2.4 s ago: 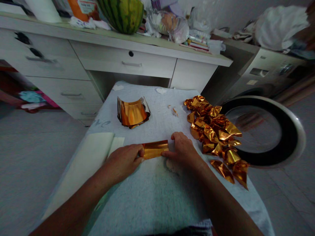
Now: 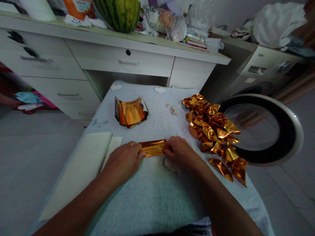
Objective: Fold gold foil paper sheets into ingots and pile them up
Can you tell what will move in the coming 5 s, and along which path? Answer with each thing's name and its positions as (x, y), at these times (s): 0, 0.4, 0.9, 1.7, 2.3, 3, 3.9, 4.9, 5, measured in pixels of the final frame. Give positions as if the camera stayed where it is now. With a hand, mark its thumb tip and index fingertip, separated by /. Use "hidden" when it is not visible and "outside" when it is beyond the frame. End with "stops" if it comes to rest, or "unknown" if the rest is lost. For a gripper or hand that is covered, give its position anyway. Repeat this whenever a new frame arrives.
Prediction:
gold foil paper sheet: (153, 148) (153, 148) (154, 148) (146, 149) (148, 150) (153, 148) (153, 146) (152, 144) (153, 141)
left hand: (143, 152)/(139, 157) (141, 153)/(139, 156) (142, 153)/(144, 155) (139, 154)/(137, 155) (138, 155)/(137, 155) (138, 155)/(137, 157) (147, 157)/(150, 153) (143, 145)/(144, 146) (142, 144)/(143, 144)
right hand: (166, 149)/(168, 152) (165, 150)/(168, 151) (171, 152)/(171, 147) (148, 153)/(150, 151) (150, 154)/(148, 143) (169, 151)/(167, 126) (156, 153)/(155, 153) (163, 138)/(168, 131) (163, 138)/(170, 134)

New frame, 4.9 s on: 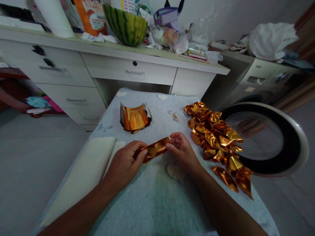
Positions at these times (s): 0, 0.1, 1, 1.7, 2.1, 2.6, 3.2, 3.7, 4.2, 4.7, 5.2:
gold foil paper sheet: (156, 149) (156, 147) (159, 150) (155, 155) (152, 155) (153, 156) (157, 151) (158, 144) (157, 150) (156, 156) (158, 157)
left hand: (146, 150)/(148, 151) (145, 149)/(147, 150) (148, 154)/(152, 146) (148, 149)/(145, 135) (145, 145)/(141, 136) (147, 147)/(147, 142) (151, 156)/(154, 156) (155, 153)/(156, 149) (149, 146)/(150, 142) (145, 154)/(148, 152) (148, 160)/(159, 158)
right hand: (166, 144)/(171, 138) (166, 144)/(173, 140) (167, 143)/(170, 143) (165, 147)/(167, 143) (163, 154)/(165, 149) (162, 154)/(164, 149) (164, 147)/(169, 146) (159, 160)/(153, 151) (167, 144)/(168, 143) (167, 150)/(168, 143) (166, 154)/(167, 150)

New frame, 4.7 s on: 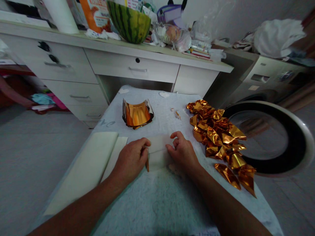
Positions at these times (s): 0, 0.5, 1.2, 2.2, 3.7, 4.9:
left hand: (146, 150)/(150, 148) (150, 156)/(161, 155) (152, 157)/(162, 153) (147, 153)/(157, 150) (147, 153)/(145, 148) (147, 151)/(143, 144)
right hand: (168, 146)/(170, 140) (168, 151)/(169, 147) (174, 165)/(167, 151) (164, 151)/(165, 153) (161, 150)/(164, 152) (161, 147)/(163, 150)

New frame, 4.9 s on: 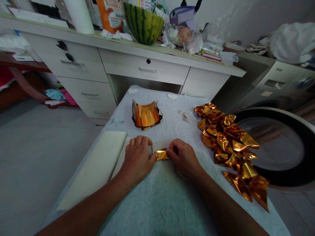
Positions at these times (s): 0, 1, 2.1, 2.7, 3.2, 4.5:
left hand: (154, 153)/(151, 146) (152, 152)/(153, 148) (162, 169)/(165, 159) (158, 174)/(166, 159) stops
right hand: (168, 150)/(170, 153) (167, 150)/(170, 152) (174, 149)/(174, 144) (176, 150)/(175, 145) (177, 150)/(176, 144) (167, 154)/(165, 156)

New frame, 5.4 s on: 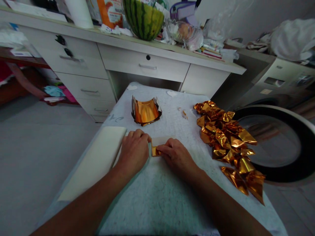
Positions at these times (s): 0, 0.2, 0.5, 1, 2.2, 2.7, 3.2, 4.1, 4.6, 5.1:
gold foil paper sheet: (159, 145) (159, 144) (159, 145) (158, 144) (160, 145) (162, 145) (165, 145) (166, 145) (163, 143) (166, 141)
left hand: (145, 142)/(149, 143) (147, 142)/(153, 142) (147, 141)/(153, 143) (147, 143)/(152, 141) (152, 164)/(159, 157) (148, 167)/(157, 158) (148, 166)/(157, 158) (161, 156)/(161, 154) (155, 155)/(159, 156) (159, 148)/(164, 144)
right hand: (161, 153)/(156, 151) (161, 153)/(156, 150) (161, 153)/(155, 150) (162, 153)/(154, 151) (168, 149)/(165, 147) (164, 151)/(167, 142) (176, 150)/(179, 137) (178, 153)/(175, 150) (175, 153)/(171, 151) (178, 150)/(172, 149)

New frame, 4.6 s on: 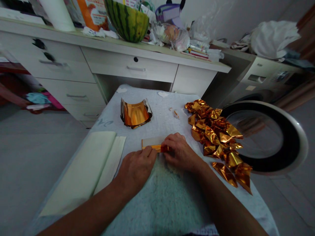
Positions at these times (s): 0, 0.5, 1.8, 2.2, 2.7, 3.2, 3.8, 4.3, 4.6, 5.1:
left hand: (147, 157)/(151, 158) (149, 150)/(155, 145) (154, 153)/(154, 155) (154, 153)/(154, 155) (153, 152)/(153, 154) (153, 152)/(152, 152) (152, 153)/(157, 152) (149, 154)/(157, 152) (147, 155)/(157, 152) (145, 156)/(157, 151)
right hand: (167, 154)/(163, 152) (170, 150)/(163, 149) (163, 151)/(164, 153) (161, 153)/(162, 153) (161, 151)/(162, 154) (161, 152)/(163, 153) (157, 152)/(162, 149) (162, 152)/(167, 145) (165, 152)/(168, 144) (161, 152)/(166, 144)

